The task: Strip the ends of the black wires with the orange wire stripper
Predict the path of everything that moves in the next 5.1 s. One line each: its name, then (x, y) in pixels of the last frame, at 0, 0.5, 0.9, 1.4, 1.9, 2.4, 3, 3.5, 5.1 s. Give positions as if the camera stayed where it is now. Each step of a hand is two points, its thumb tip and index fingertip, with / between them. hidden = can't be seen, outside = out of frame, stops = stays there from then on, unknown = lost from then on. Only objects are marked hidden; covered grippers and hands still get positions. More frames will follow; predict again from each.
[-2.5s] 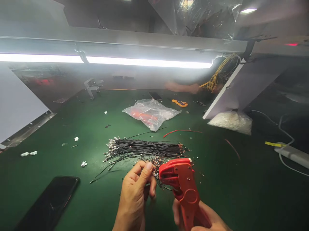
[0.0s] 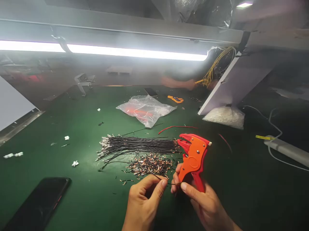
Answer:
orange wire stripper: (195, 160) (196, 164) (198, 170) (189, 168) (196, 163) (197, 162) (186, 165) (187, 160) (185, 162)
single black wire: (138, 167) (139, 167) (140, 170) (140, 171) (141, 173) (144, 182) (139, 189) (135, 179) (133, 173)
left hand: (169, 180)/(170, 188) (170, 182)/(171, 191) (174, 187)/(178, 193) (172, 188)/(177, 190) (171, 189)/(177, 193) (174, 194)/(181, 195) (175, 195)/(183, 195) (170, 188)/(173, 184) unknown
right hand: (183, 181)/(178, 173) (180, 183)/(178, 176) (177, 187)/(178, 183) (177, 188)/(174, 181) (186, 188)/(180, 178) (183, 182)/(181, 177) (181, 184)/(180, 178) (182, 174)/(179, 169) (176, 181)/(173, 176)

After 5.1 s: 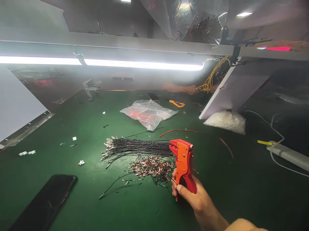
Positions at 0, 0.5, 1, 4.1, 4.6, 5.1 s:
orange wire stripper: (183, 164) (184, 162) (186, 163) (186, 171) (185, 168) (186, 167)
single black wire: (135, 172) (136, 172) (141, 166) (143, 199) (132, 190) (118, 178)
right hand: (175, 181)/(173, 176) (176, 180)/(173, 176) (179, 182)/(173, 178) (181, 189)/(179, 199) (181, 182)/(179, 192) (190, 190)/(174, 186)

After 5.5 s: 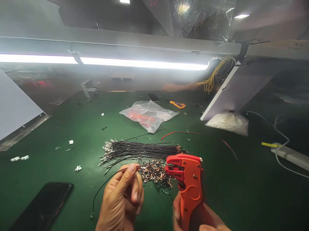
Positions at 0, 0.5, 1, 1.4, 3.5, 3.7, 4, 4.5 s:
single black wire: (112, 176) (118, 174) (119, 173) (119, 173) (102, 220) (104, 221) (102, 224) (97, 210)
left hand: (139, 163)/(139, 171) (143, 166)/(144, 171) (146, 165)/(143, 174) (147, 166)/(142, 177) (148, 179)/(153, 176) (149, 180)/(155, 177) (144, 182)/(154, 177) (140, 178)/(148, 172)

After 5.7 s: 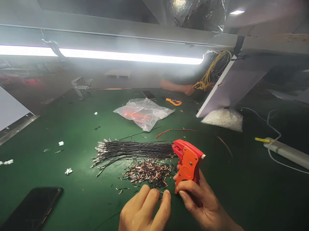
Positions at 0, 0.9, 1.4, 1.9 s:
orange wire stripper: (188, 166) (185, 165) (177, 162) (192, 152)
right hand: (183, 192)/(176, 194) (182, 186)/(173, 186) (177, 182)/(169, 180) (185, 168)/(179, 170)

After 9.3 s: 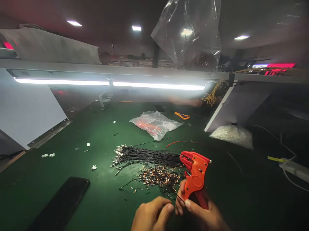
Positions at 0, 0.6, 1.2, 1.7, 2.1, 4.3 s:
orange wire stripper: (196, 178) (184, 183) (189, 178) (189, 177) (180, 183) hidden
single black wire: (147, 186) (146, 186) (139, 179) (142, 183) (139, 176) (127, 171)
left hand: (169, 201)/(172, 204) (154, 187)/(157, 190) (145, 178)/(147, 191) (151, 184)/(150, 190) (148, 181)/(147, 189) (138, 173)/(136, 184)
right hand: (187, 199)/(181, 193) (180, 211)/(173, 202) (185, 206)/(176, 191) (186, 207)/(176, 191) (182, 222)/(170, 204) unknown

